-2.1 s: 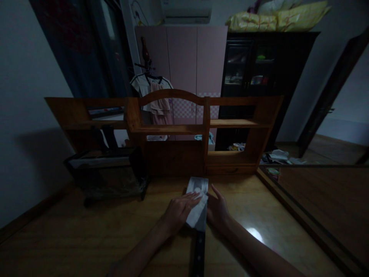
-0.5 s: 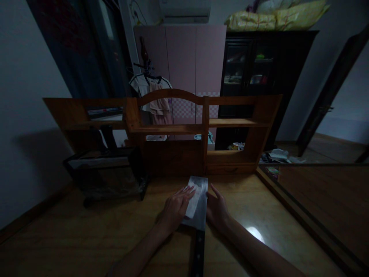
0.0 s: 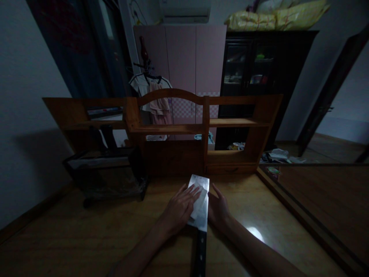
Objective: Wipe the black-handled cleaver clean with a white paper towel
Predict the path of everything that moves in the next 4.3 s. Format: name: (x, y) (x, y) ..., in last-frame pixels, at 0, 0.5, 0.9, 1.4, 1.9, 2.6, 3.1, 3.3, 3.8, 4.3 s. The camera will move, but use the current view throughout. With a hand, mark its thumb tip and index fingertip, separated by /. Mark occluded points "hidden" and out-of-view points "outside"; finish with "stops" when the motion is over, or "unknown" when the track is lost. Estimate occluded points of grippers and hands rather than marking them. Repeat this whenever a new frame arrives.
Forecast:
white paper towel: (198, 203) (200, 200) (198, 185) (204, 184) (209, 210) (201, 208) (195, 202) (193, 202) (199, 226) (192, 218)
left hand: (195, 203)/(205, 193) (200, 202)/(208, 192) (200, 189)/(204, 179) (205, 187)/(208, 176) (206, 215)/(216, 201) (198, 212)/(208, 198) (192, 206)/(202, 194) (190, 206)/(199, 194) (196, 220)/(210, 220) (187, 212)/(201, 209)

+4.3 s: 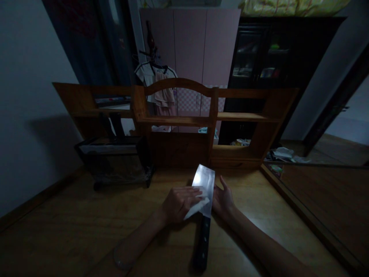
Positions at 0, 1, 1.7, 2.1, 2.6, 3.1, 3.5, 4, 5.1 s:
white paper towel: (197, 206) (194, 198) (203, 213) (209, 213) (198, 204) (201, 208) (196, 193) (201, 198) (195, 187)
left hand: (192, 201)/(205, 199) (189, 195)/(202, 194) (200, 209)/(213, 209) (204, 215)/(218, 210) (196, 201)/(208, 198) (196, 206)/(209, 200) (192, 193)/(202, 185) (199, 199)/(210, 191) (194, 190)/(203, 182)

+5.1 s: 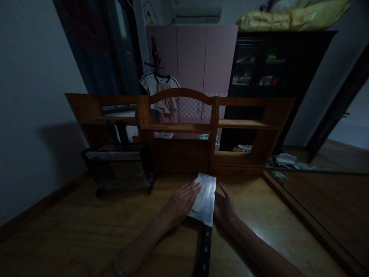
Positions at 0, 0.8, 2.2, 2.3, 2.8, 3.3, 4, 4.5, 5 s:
white paper towel: (197, 195) (201, 206) (199, 201) (197, 199) (208, 205) (203, 184) (212, 181) (195, 181) (216, 206)
left hand: (196, 198)/(205, 189) (199, 204)/(210, 197) (196, 199)/(207, 194) (194, 196)/(204, 191) (205, 202)/(214, 193) (203, 188)/(206, 178) (217, 187)/(216, 175) (199, 183)/(199, 173) (219, 215)/(223, 199)

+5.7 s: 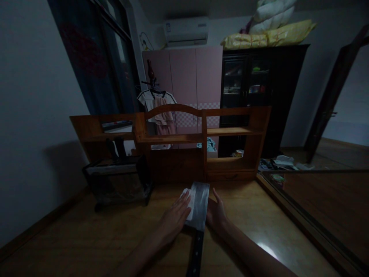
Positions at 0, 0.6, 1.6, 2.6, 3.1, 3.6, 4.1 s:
white paper towel: (188, 202) (206, 216) (196, 222) (196, 229) (186, 217) (191, 210) (190, 207)
left hand: (189, 210)/(193, 196) (205, 232)/(213, 214) (192, 245)/(199, 221) (191, 238)/(204, 224) (184, 224)/(192, 210) (190, 219)/(198, 206) (189, 212)/(197, 202)

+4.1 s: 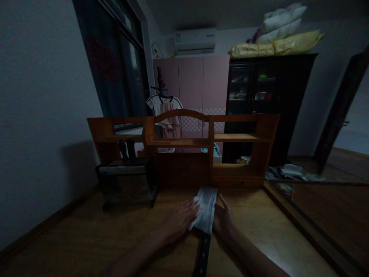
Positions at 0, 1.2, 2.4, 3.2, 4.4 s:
white paper towel: (196, 212) (210, 228) (206, 219) (193, 202) (198, 210)
left hand: (195, 217)/(203, 207) (208, 230)/(221, 226) (210, 233)/(216, 216) (193, 214)/(195, 200) (199, 223)/(199, 204)

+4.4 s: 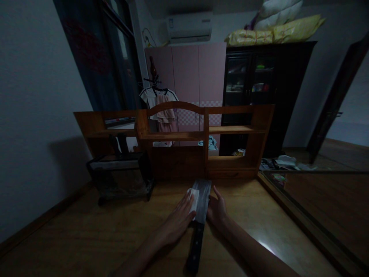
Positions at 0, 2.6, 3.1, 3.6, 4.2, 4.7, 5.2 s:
white paper towel: (193, 201) (206, 216) (194, 205) (192, 198) (193, 201) (193, 204) (201, 186)
left hand: (194, 213)/(194, 195) (208, 232)/(211, 209) (196, 222)/(197, 200) (196, 210)/(195, 193) unknown

